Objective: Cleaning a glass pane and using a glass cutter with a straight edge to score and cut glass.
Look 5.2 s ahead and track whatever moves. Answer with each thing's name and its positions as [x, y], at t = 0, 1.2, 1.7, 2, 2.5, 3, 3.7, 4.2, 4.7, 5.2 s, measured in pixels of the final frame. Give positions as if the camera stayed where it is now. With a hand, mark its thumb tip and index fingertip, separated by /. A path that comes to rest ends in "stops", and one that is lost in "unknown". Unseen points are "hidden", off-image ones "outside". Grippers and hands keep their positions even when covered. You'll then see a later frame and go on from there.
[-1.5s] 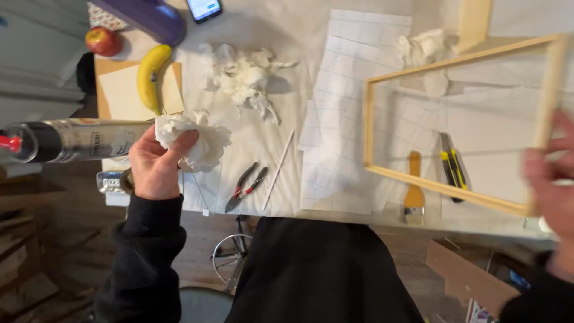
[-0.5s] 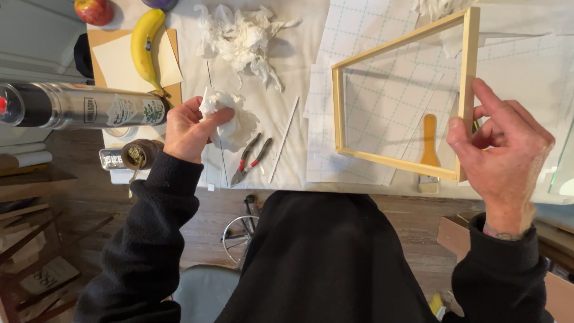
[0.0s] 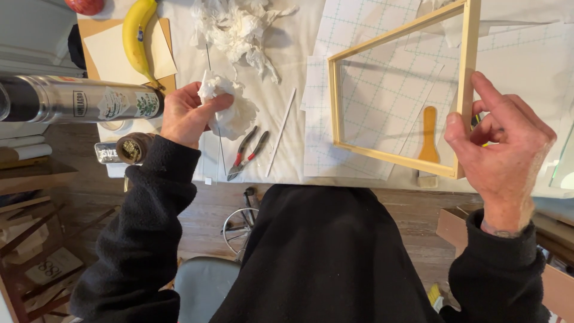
thin wooden picture frame: [401, 92] [393, 99] outside outside [407, 79] [396, 88] [397, 84] [392, 88] [375, 95] [365, 101]
clear glass pane: [265, 112] [252, 135] [238, 145] [242, 134] [251, 148] [262, 134] [266, 119] [271, 116] [283, 114] [311, 114]
crumpled white paper towel: [227, 104] [200, 132] [180, 145] [183, 137] [192, 146] [221, 136] [227, 115] [233, 115] [244, 100] [286, 117]
left hand: [227, 101]/[224, 91] [205, 131]/[204, 115] [175, 148]/[172, 131] [183, 141]/[179, 124] [190, 142]/[185, 127] [220, 134]/[215, 120] [226, 116]/[223, 106] [233, 114]/[227, 108] [252, 110]/[245, 110] [294, 110]/[286, 112]
right hand: [453, 115]/[475, 77] [445, 60]/[425, 49] outside/[558, 72] [524, 2]/[513, 33] [429, 132]/[430, 149] [406, 139]/[409, 153] [402, 142]/[405, 156] [393, 147]/[396, 160] [381, 163]/[385, 139] [407, 161]/[413, 124]

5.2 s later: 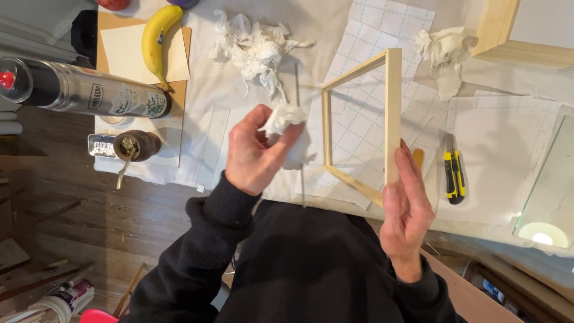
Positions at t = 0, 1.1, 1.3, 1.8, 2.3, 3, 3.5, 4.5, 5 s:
thin wooden picture frame: [361, 126] [404, 125] [400, 126] [401, 126] [388, 134] [386, 137] [393, 136] [376, 122] [370, 120]
clear glass pane: [310, 130] [402, 127] [398, 127] [400, 128] [387, 136] [385, 139] [391, 136] [376, 124] [369, 121]
crumpled white paper towel: [287, 130] [282, 144] [289, 146] [309, 143] [276, 143] [262, 142] [260, 141] [240, 125] [239, 125]
left hand: [295, 125]/[287, 126] [272, 120]/[287, 133] [300, 125]/[305, 132] [314, 124]/[320, 121] [282, 127]/[297, 116] [269, 130]/[282, 115] [277, 129]/[280, 114] [257, 108]/[262, 95] [253, 104]/[261, 93]
right hand: [392, 186]/[401, 152] [491, 143]/[481, 132] [487, 141]/[478, 130] [487, 144]/[482, 131] [484, 163]/[479, 146] [489, 175]/[483, 156] [495, 163]/[484, 148] [494, 149]/[483, 135] [487, 154]/[479, 134]

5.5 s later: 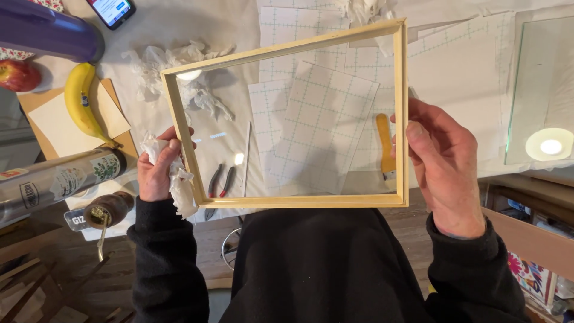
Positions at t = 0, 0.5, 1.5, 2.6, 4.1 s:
thin wooden picture frame: [294, 124] [286, 140] [312, 135] [303, 148] [285, 162]
clear glass pane: [294, 124] [286, 140] [312, 135] [301, 149] [283, 164]
crumpled white paper towel: [172, 172] [170, 180] [231, 165] [237, 160] [255, 170]
left hand: [173, 144]/[178, 127] [175, 157]/[177, 145] [236, 144]/[238, 137] [239, 148]/[235, 141] [261, 178]/[244, 160]
right hand: [412, 124]/[402, 101] [401, 152]/[398, 128] [392, 137]/[391, 119] [355, 161]/[353, 143] [323, 170]/[327, 148]

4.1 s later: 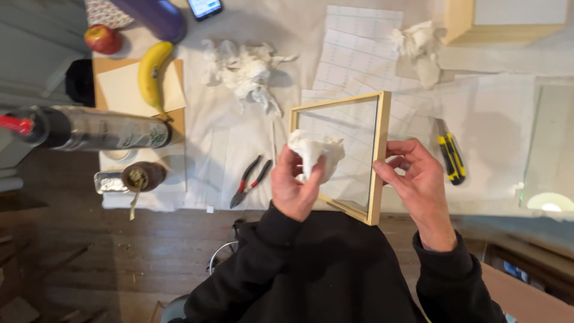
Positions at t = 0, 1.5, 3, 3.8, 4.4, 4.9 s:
thin wooden picture frame: [341, 153] [229, 155] [222, 153] [232, 157] [258, 159] [322, 157]
clear glass pane: [339, 154] [231, 155] [223, 152] [214, 161] [222, 153] [214, 181]
crumpled white paper towel: [316, 153] [202, 136] [192, 128] [184, 141] [204, 144] [174, 158]
left hand: [319, 160]/[308, 142] [202, 156]/[206, 150] [190, 144]/[196, 137] [174, 144]/[179, 145] [201, 146]/[193, 142] [169, 164]/[163, 158]
right hand: [375, 164]/[381, 147] [201, 166]/[221, 151] [193, 164]/[212, 159] [216, 166]/[235, 163] [250, 167]/[263, 159] [352, 167]/[357, 151]

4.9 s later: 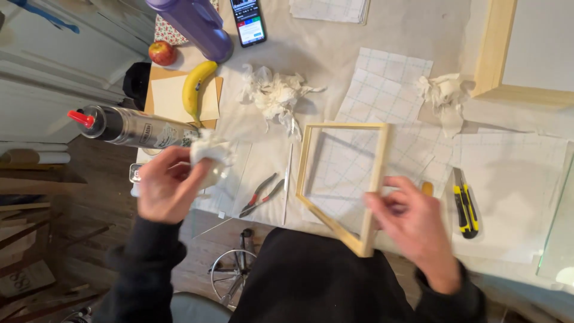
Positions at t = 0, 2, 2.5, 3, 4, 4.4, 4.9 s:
thin wooden picture frame: [343, 182] hidden [406, 9] stops
clear glass pane: [240, 184] hidden hidden [164, 191] [188, 177] [209, 166] [239, 187]
crumpled white paper towel: [212, 156] hidden hidden [101, 213] [134, 195] [162, 179] [208, 186]
bunch of grid-printed paper sheets: [363, 166] [363, 166] [359, 145] [350, 168] [376, 163] [439, 105] [519, 137]
right hand: [369, 198]/[376, 184] [377, 91]/[386, 58] [370, 117]/[384, 78] [366, 153]/[368, 136] [397, 139]/[403, 132] [504, 121]/[501, 115] unknown

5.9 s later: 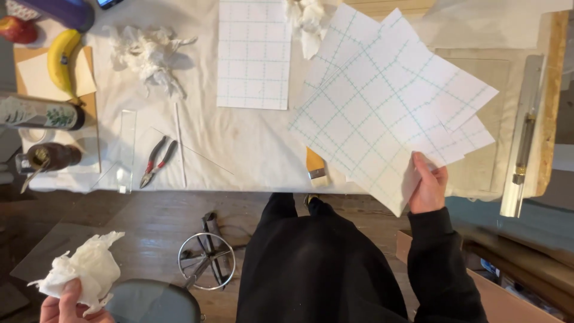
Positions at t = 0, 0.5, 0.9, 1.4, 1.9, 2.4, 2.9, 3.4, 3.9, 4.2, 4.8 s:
clear glass pane: [130, 229] [93, 240] [89, 214] [71, 190] [82, 190] [98, 192] [96, 191] [98, 190] [90, 193] [80, 197] [75, 228]
crumpled white paper towel: [83, 271] [58, 288] [38, 268] [14, 234] [17, 242] [43, 239] [44, 238] [47, 238] [37, 243] [28, 248] [13, 284]
bunch of grid-printed paper sheets: [390, 108] [317, 85] [315, 10] [246, 52] [275, 31] [248, 51] [243, 43] [244, 54] [313, 41] [277, 76] [282, 105]
left hand: [74, 282]/[69, 277] [50, 303]/[49, 303] [27, 284]/[23, 286] [2, 249]/outside [10, 258]/outside [35, 256]/[24, 258] [36, 251]/[30, 254] [39, 252]/[30, 252] [33, 255]/[24, 255] [19, 256]/[14, 258] [4, 301]/[0, 305]
right hand: [420, 159]/[425, 150] [339, 125]/[348, 105] [318, 82]/[342, 54] [280, 104]/[285, 90] [324, 26]/outside [265, 22]/[257, 5] [265, 20]/[258, 3] [267, 27]/[270, 16] [367, 38]/[369, 24] [306, 107]/[312, 90] [303, 120]/[303, 98]

